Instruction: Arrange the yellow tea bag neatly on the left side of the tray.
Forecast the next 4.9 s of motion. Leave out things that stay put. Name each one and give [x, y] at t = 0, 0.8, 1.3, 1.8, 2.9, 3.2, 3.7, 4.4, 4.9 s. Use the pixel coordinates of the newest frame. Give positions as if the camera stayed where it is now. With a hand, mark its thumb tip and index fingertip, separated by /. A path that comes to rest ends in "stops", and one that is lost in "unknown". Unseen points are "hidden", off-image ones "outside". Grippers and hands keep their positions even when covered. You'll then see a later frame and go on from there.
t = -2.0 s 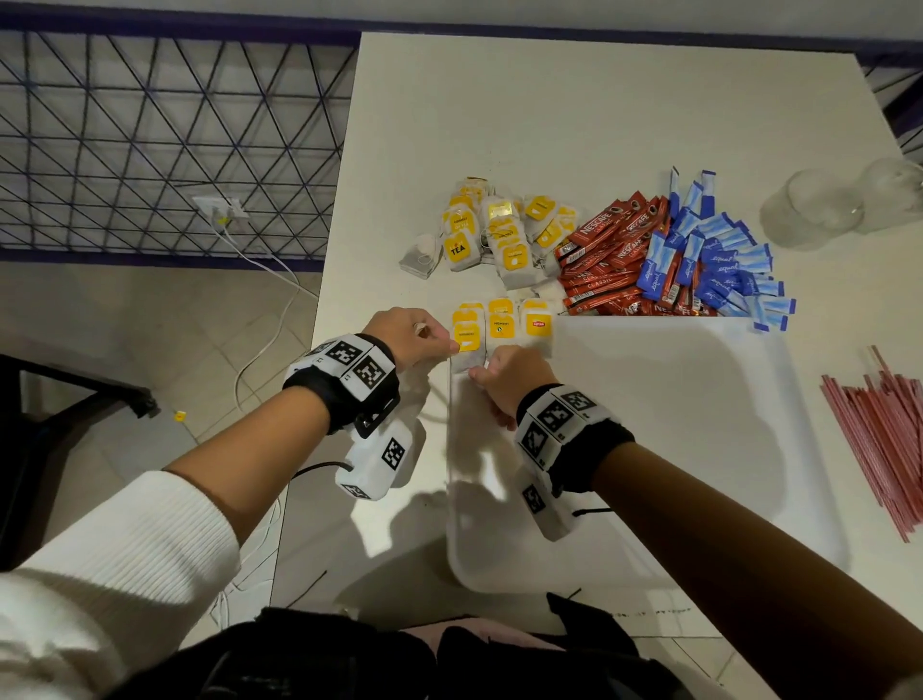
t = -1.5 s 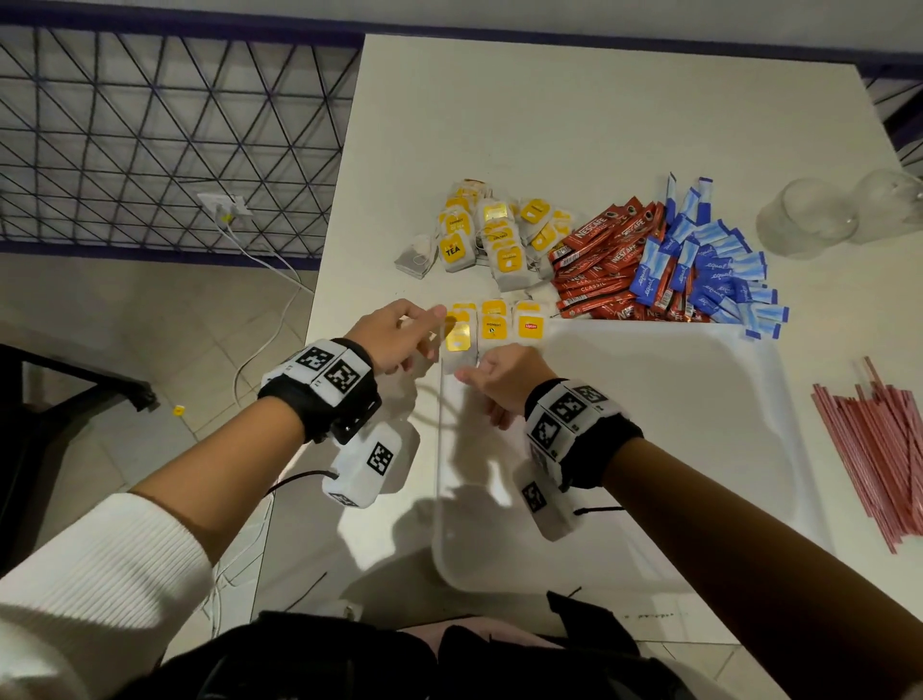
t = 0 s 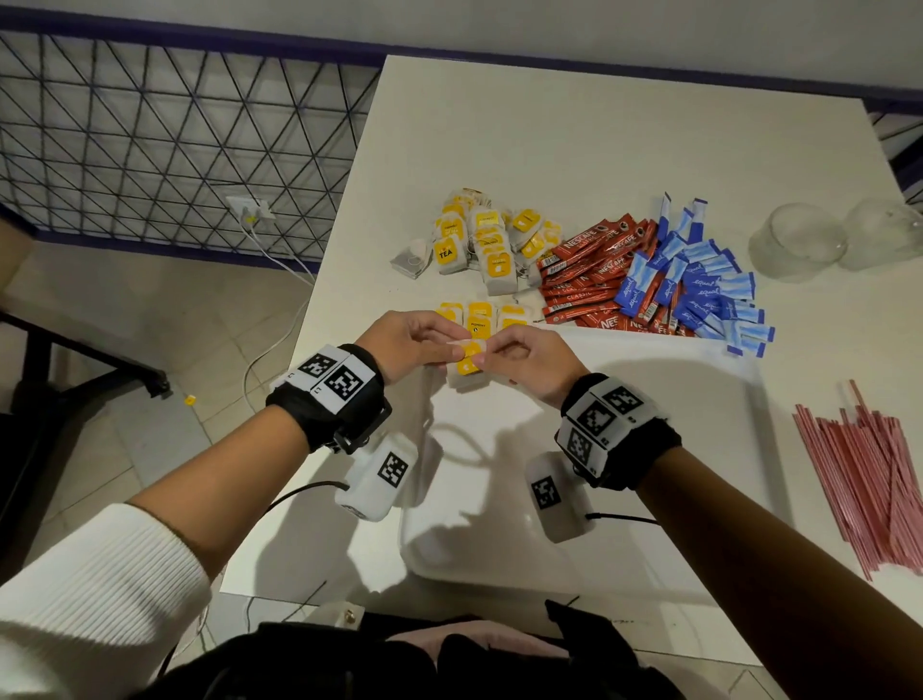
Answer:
yellow-tagged tea bag: [469, 361] [480, 351] stops
bunch of yellow-tagged tea bags: [492, 247] [492, 247] [492, 247] [492, 247] [490, 238] [489, 242] [469, 240] [468, 333] [474, 355]
left hand: [459, 353]/[467, 338] [454, 362]/[427, 339] [454, 360]/[431, 340] [452, 354]/[447, 332] [453, 235]/[449, 223] [451, 233]/[448, 224] [453, 168]/[467, 194] [480, 350]/[488, 325] [499, 357]/[499, 353]
right hand: [472, 358]/[485, 353] [486, 344]/[487, 350] [486, 344]/[499, 336] [482, 364]/[474, 361] [490, 259]/[504, 229] [490, 256]/[499, 233] [473, 248]/[482, 235] [480, 346]/[496, 344] [497, 370]/[506, 379]

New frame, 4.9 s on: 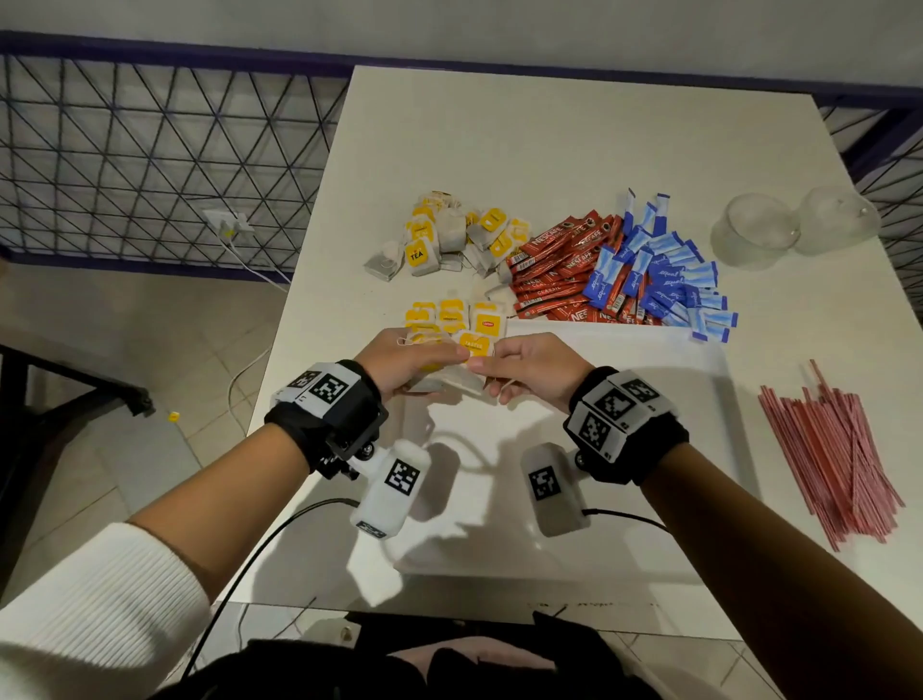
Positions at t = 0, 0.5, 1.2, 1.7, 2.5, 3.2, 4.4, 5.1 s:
bunch of yellow-tagged tea bags: [444, 351] [432, 355] [438, 341] [402, 325] [393, 331] [411, 340] [389, 341] [342, 335]
yellow-tagged tea bag: [473, 354] [467, 378] [479, 350] [489, 355] [489, 344] [487, 344] hidden hidden
left hand: [469, 352]/[469, 347] [480, 372]/[468, 360] [474, 341]/[476, 342] [439, 336]/[423, 344] [417, 355]/[397, 343] [428, 364]/[411, 342] [398, 339]/[426, 338] [382, 356]/[365, 362]
right hand: [467, 364]/[477, 373] [485, 328]/[481, 342] [485, 348]/[484, 339] [492, 346]/[494, 347] [480, 351]/[501, 334] [480, 370]/[480, 346] [406, 335]/[407, 324] [376, 338]/[386, 342]

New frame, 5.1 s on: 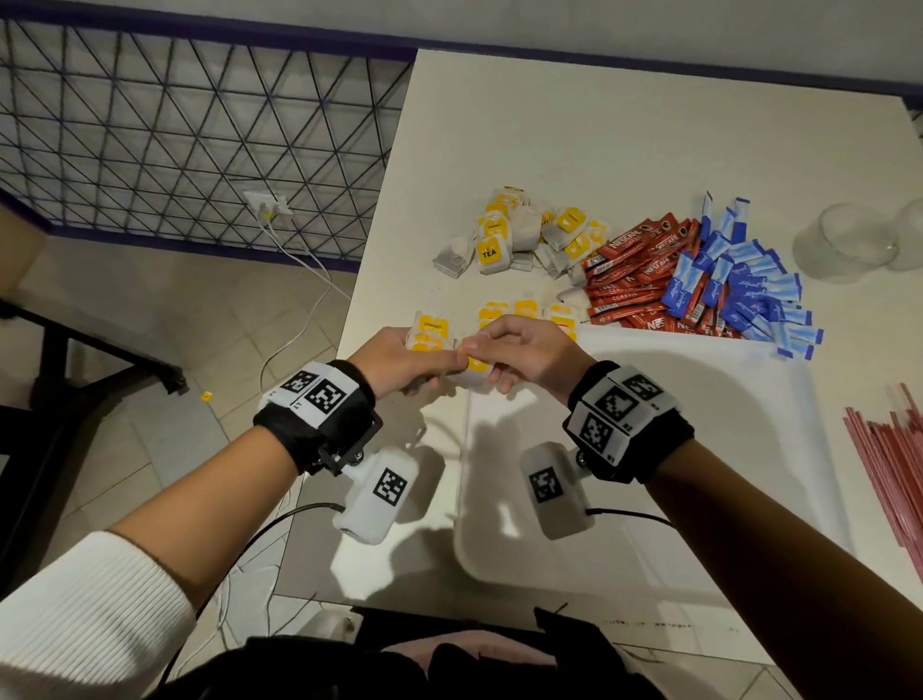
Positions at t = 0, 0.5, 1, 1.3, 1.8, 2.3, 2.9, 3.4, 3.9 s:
bunch of yellow-tagged tea bags: [428, 336] [449, 341] [452, 318] [455, 343] [454, 338] [454, 332] [452, 336] [483, 343] [506, 348]
yellow-tagged tea bag: [475, 365] [485, 370] [494, 346] [492, 364] [491, 356] [489, 351] [488, 350] hidden hidden
left hand: [465, 359]/[450, 365] [473, 375]/[465, 367] [493, 336]/[488, 341] [491, 355]/[482, 366] [480, 355]/[471, 364] [481, 347]/[462, 337] [483, 357]/[465, 345] [492, 293]/[528, 337] [517, 310]/[541, 334]
right hand: [462, 341]/[473, 346] [488, 328]/[490, 337] [490, 360]/[483, 369] [500, 360]/[507, 375] [480, 368]/[507, 367] [491, 376]/[502, 376] [483, 372]/[500, 373] [478, 346]/[497, 334] [517, 343]/[541, 347]

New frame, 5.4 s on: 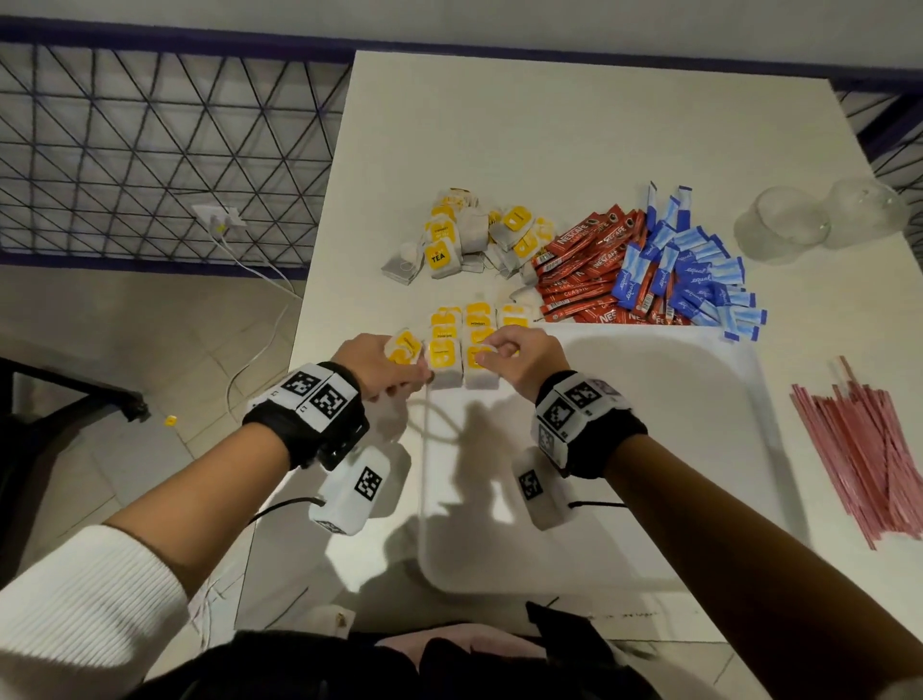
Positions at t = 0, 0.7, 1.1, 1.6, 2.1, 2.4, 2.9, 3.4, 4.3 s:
bunch of yellow-tagged tea bags: [405, 349] [410, 341] [429, 355] [436, 347] [457, 358] [493, 357] [486, 349] [487, 387] [472, 357]
yellow-tagged tea bag: hidden hidden hidden hidden hidden hidden [518, 359] [517, 377] [515, 360]
left hand: [432, 370]/[417, 376] [438, 357]/[415, 362] [457, 380]/[425, 358] [456, 369]/[431, 343] [495, 383]/[483, 364] [511, 361]/[515, 361] [516, 365]/[502, 342] [510, 388]/[507, 409] [485, 381]/[462, 355]
right hand: [477, 349]/[482, 345] [485, 359]/[500, 343] [479, 380]/[476, 376] [474, 374]/[474, 358] [461, 356]/[478, 352] [497, 356]/[506, 344] [520, 360]/[533, 354] [514, 375]/[527, 371] [506, 381]/[523, 358]

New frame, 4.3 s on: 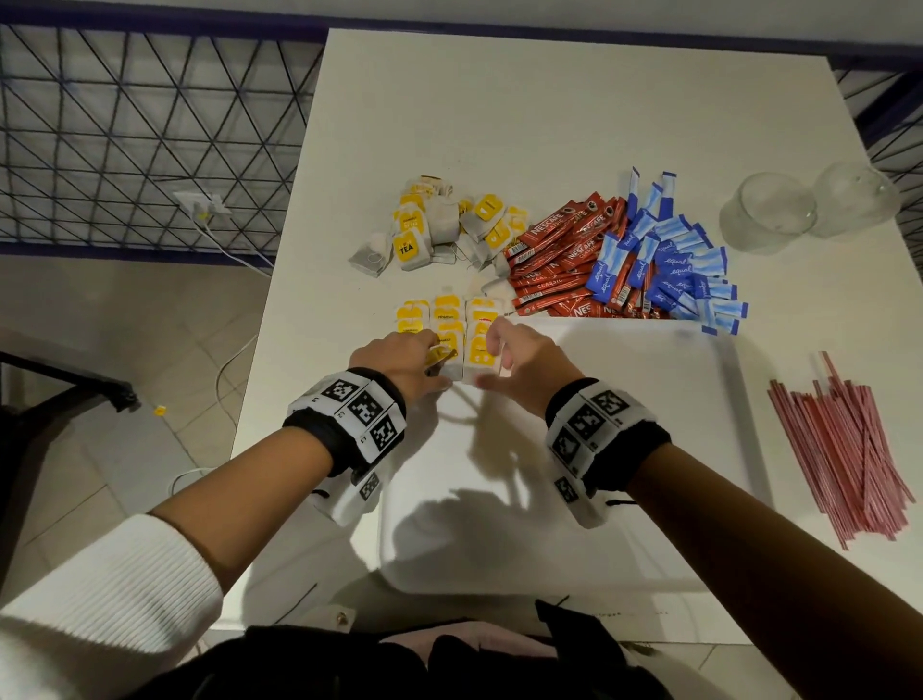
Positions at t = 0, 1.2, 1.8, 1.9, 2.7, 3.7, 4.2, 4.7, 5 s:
yellow-tagged tea bag: hidden [434, 356] [408, 387] [409, 386] [407, 363] stops
bunch of yellow-tagged tea bags: [410, 219] [410, 219] [410, 219] [410, 219] [410, 219] [424, 200] [391, 224] [371, 226] [352, 295]
tea bag with yellow TEA tag: [411, 250] [411, 250] [411, 250] [411, 250] [411, 250] [418, 234] [386, 254] [361, 257] [346, 302]
left hand: [452, 377]/[431, 350] [437, 355]/[448, 358] [414, 403]/[396, 399] [416, 408]/[397, 402] [423, 386]/[387, 381] [426, 241]/[404, 210] [398, 235]/[380, 224] [386, 227]/[379, 223] [362, 280]/[413, 285]
right hand: [472, 377]/[490, 354] [440, 343]/[450, 348] [417, 380]/[430, 371] [416, 378]/[427, 371] [415, 349]/[432, 336] [451, 218]/[454, 177] [408, 240]/[410, 192] [361, 249]/[368, 241] [332, 273]/[382, 280]

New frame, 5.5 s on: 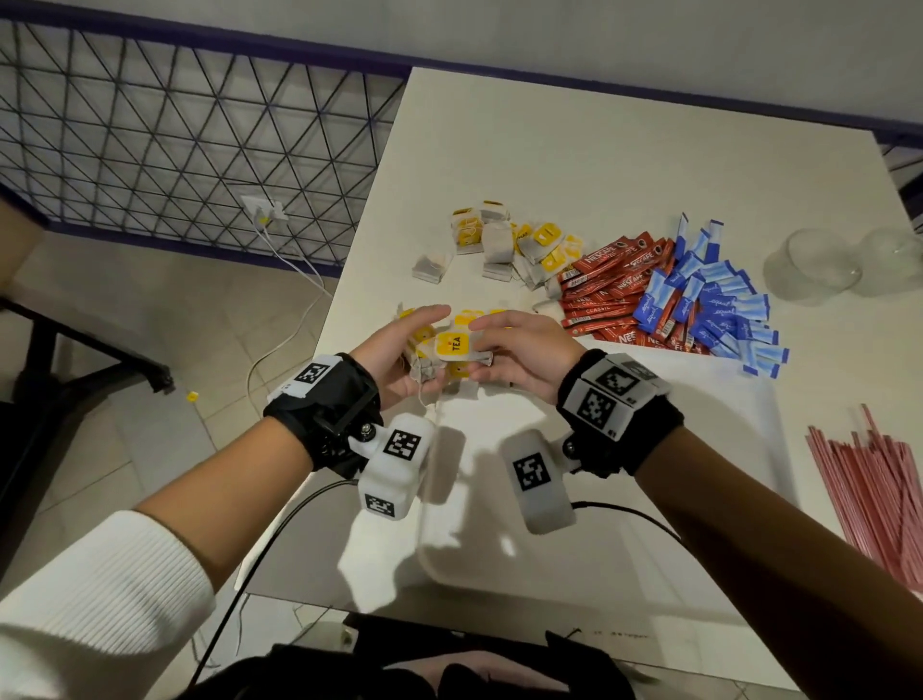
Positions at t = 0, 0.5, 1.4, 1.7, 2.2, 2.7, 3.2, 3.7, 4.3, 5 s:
bunch of yellow-tagged tea bags: [420, 343] [409, 348] [422, 360] [427, 379] [423, 372] [436, 375] [438, 366] [456, 375] [455, 364] [460, 391]
tea bag with yellow TEA tag: [459, 345] [468, 346] [457, 392] [464, 397] [461, 378] stops
yellow-tagged tea bag: hidden hidden hidden hidden hidden hidden hidden [476, 364] [515, 375] [512, 375]
left hand: [453, 309]/[460, 332] [453, 337]/[455, 340] [453, 381]/[435, 391] [459, 397]/[436, 412] [458, 393]/[433, 396] [473, 400]/[445, 384] [462, 384]/[438, 373] [489, 302]/[512, 369] [493, 356]/[494, 373] [490, 400]/[486, 417]
right hand: [472, 346]/[471, 333] [473, 350]/[488, 330] [459, 383]/[471, 392] [466, 390]/[477, 397] [465, 372]/[471, 371] [474, 398]/[484, 388] [475, 396]/[471, 386] [458, 373]/[486, 355] [500, 379]/[502, 375] [497, 377]/[509, 357]

